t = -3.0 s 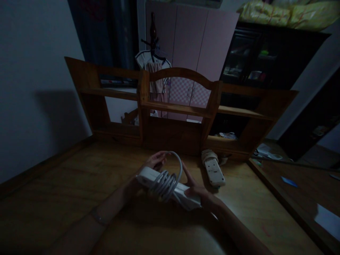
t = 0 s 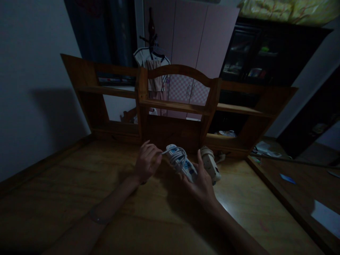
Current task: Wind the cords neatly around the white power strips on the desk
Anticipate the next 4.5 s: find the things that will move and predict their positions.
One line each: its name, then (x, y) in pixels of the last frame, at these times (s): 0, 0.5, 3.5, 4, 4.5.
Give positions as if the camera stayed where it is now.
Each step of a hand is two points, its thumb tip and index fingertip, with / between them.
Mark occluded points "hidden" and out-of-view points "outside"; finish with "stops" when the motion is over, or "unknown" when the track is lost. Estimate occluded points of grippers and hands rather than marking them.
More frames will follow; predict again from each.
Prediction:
white power strip with blue sockets: (182, 163) (196, 152) (188, 159) (180, 166) (185, 163)
left hand: (161, 157)/(165, 154) (167, 160)/(167, 159) (167, 188)/(174, 179) (143, 142)/(162, 148) (126, 142)/(146, 142)
right hand: (186, 176)/(202, 151) (199, 164)/(213, 150) (205, 169)/(198, 153) (198, 173)/(192, 158) (193, 168)/(197, 156)

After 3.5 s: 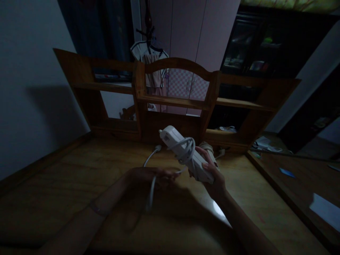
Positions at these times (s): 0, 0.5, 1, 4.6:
white power strip with blue sockets: (187, 154) (179, 161) (185, 159) (175, 181)
left hand: (167, 182)/(173, 174) (141, 138)/(161, 143) (125, 138)/(145, 138) (138, 138)/(145, 132)
right hand: (204, 164)/(197, 149) (196, 168)/(191, 153) (192, 163)/(197, 152) (192, 186)/(186, 161)

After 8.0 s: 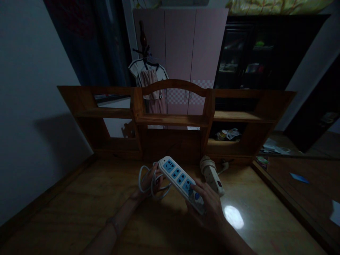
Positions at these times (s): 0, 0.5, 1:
left hand: (159, 167)/(165, 170) (161, 167)/(164, 178) (160, 167)/(166, 172)

